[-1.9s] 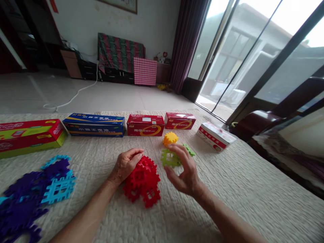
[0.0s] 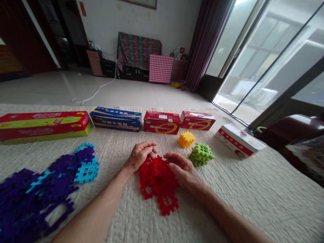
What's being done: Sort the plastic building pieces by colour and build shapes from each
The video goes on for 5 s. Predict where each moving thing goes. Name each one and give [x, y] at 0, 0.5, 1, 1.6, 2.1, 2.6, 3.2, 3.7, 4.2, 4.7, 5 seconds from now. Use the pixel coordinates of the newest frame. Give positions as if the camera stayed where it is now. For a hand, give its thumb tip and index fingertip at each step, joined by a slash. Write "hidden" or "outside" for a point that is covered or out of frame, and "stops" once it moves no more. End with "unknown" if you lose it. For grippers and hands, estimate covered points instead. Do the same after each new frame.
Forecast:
light blue window tile: hidden outside outside outside outside outside [2, 201] [2, 208] stops
solid light blue tile: hidden hidden hidden outside outside hidden hidden outside outside outside [1, 227]
light blue cutout tile: hidden hidden outside outside outside outside outside outside outside [49, 208] [37, 228]
light blue arched window tile: hidden hidden hidden hidden hidden hidden [50, 206] [66, 211] stops
solid red tile: hidden [162, 169] [166, 154] [163, 157] stops
solid red square tile: hidden hidden outside outside outside outside outside outside outside [5, 234] [40, 203]
left hand: [154, 147]/[157, 145] [142, 142]/[146, 139] [144, 143]/[148, 140] [139, 151]/[145, 146] [22, 212]/[49, 192] outside outside outside outside outside [3, 240]/[25, 208]
right hand: [169, 164]/[166, 157] [165, 167]/[163, 159] [168, 157]/[169, 147] [164, 161]/[163, 154] [148, 176]/[143, 167] outside [20, 242]/[37, 206] outside outside [28, 231]/[52, 193] outside/[18, 215]

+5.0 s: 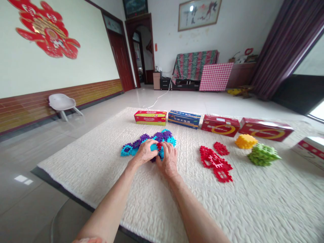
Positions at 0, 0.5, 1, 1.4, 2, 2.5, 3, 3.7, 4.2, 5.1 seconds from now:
light blue cutout tile: [162, 153] [163, 156] [160, 159] [160, 159] [160, 159] hidden hidden hidden hidden hidden
solid red square tile: [159, 146] [163, 147] [166, 145] [167, 145] [165, 146] [214, 139] [225, 148] [219, 148] [227, 156] [228, 154]
red interlocking tile: hidden hidden hidden [145, 156] [141, 155] [190, 143] [211, 148] [208, 151] [205, 153] [205, 153]
left hand: [155, 150]/[159, 144] [155, 146]/[158, 141] [142, 154]/[144, 154] [141, 157]/[145, 155] [139, 155]/[140, 158] [187, 143]/[190, 146] [214, 147]/[216, 150] [213, 148]/[221, 144] [209, 140]/[212, 139] [212, 137]/[213, 138]
right hand: [159, 155]/[161, 143] [162, 153]/[163, 144] [166, 150]/[169, 142] [166, 150]/[169, 143] [165, 153]/[168, 144] [214, 144]/[217, 136] [229, 154]/[226, 141] [225, 148]/[221, 144] [235, 145]/[229, 144] [239, 164]/[227, 149]

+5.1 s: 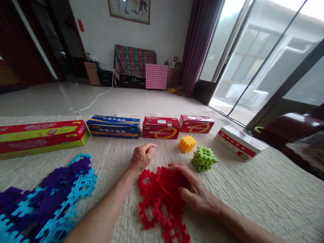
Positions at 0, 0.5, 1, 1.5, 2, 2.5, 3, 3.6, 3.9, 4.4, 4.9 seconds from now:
solid red square tile: [172, 179] [169, 176] [175, 175] [173, 176] [176, 172] [171, 156] [167, 154] stops
red square tile: hidden hidden hidden hidden hidden hidden hidden [162, 170] [163, 168] [168, 156] [165, 166]
right hand: [186, 191]/[170, 172] [180, 177]/[170, 171] [176, 180]/[172, 162] [175, 182]/[169, 169] [175, 176]/[171, 164] [169, 161]/[167, 151] [168, 158]/[162, 154] [167, 175]/[158, 168] [167, 172]/[157, 164] [169, 153]/[166, 147] [169, 172]/[162, 168]

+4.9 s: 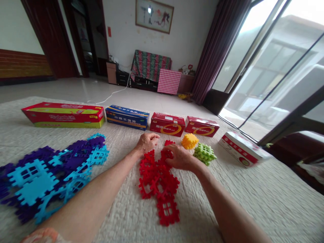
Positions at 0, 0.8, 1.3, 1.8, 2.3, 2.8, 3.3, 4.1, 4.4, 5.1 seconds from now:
red square tile: [167, 154] [169, 143] [169, 144] [168, 144] [170, 145] [170, 145] [170, 145] hidden hidden hidden
red square tile: hidden hidden hidden hidden [165, 163] [165, 164] [165, 163] [170, 142] stops
left hand: [157, 139]/[160, 139] [157, 139]/[160, 138] [157, 139]/[160, 138] [157, 139]/[160, 139] [154, 142]/[158, 139] [145, 149]/[154, 149] [145, 148]/[153, 148] [145, 148]/[153, 147] [143, 145]/[150, 143] [144, 145]/[150, 142]
right hand: [169, 160]/[164, 156] [171, 149]/[167, 137] [170, 148]/[167, 140] [170, 150]/[164, 142] [172, 158]/[167, 153] [165, 168]/[165, 161] [163, 169]/[164, 159] [167, 144]/[171, 140] [166, 147]/[165, 143] [155, 159]/[151, 157]

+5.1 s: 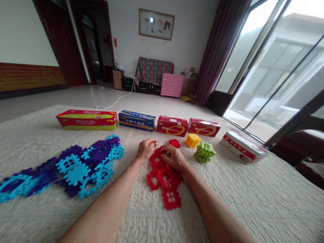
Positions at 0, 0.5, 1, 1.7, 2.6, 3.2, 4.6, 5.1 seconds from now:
red cutout tile: [158, 154] [158, 146] [156, 143] [157, 144] [158, 145] [158, 146] [166, 146] [158, 147]
red cutout tile: hidden hidden [165, 155] [173, 158] [174, 142] stops
red frame tile: hidden [157, 159] [157, 159] [157, 159] [157, 159] [157, 159] [171, 152] [174, 153]
left hand: [153, 144]/[158, 142] [155, 146]/[161, 141] [151, 144]/[154, 138] [152, 145]/[156, 139] [153, 145]/[157, 140] [154, 145]/[157, 142] [164, 146]/[168, 141] [162, 145]/[164, 140]
right hand: [162, 156]/[159, 153] [166, 146]/[163, 145] [163, 156]/[162, 157] [173, 157]/[172, 153] [176, 145]/[171, 138] [182, 158]/[178, 156] [177, 157]/[177, 149] [172, 158]/[175, 149]

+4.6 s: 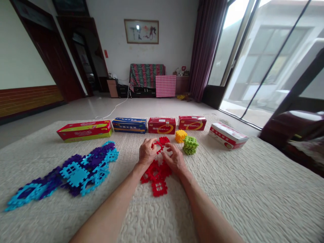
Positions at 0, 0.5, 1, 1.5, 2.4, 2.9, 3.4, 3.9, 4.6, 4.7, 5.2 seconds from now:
red cutout tile: [156, 144] [149, 146] [149, 146] [150, 146] [150, 146] [154, 147] [154, 147] [149, 145] stops
red frame tile: [159, 148] [162, 149] [163, 138] [162, 140] [162, 140] [162, 140] [162, 140] hidden hidden hidden hidden
red window tile: hidden hidden [152, 164] [152, 164] [153, 158] [159, 151] [161, 148] [165, 140] stops
left hand: [152, 144]/[156, 139] [150, 143]/[153, 139] [140, 144]/[143, 140] [141, 144]/[144, 140] [143, 142]/[146, 139] [157, 149]/[160, 148] [158, 149]/[159, 151] [147, 139]/[148, 140] [145, 140]/[147, 141] stops
right hand: [164, 152]/[164, 145] [161, 154]/[162, 145] [162, 140]/[165, 135] [164, 151]/[162, 147] [156, 156]/[154, 155] [161, 148]/[163, 144] [158, 153]/[162, 143] [163, 146]/[166, 139] [164, 144]/[164, 140] [167, 147]/[165, 144] [172, 167]/[161, 158]

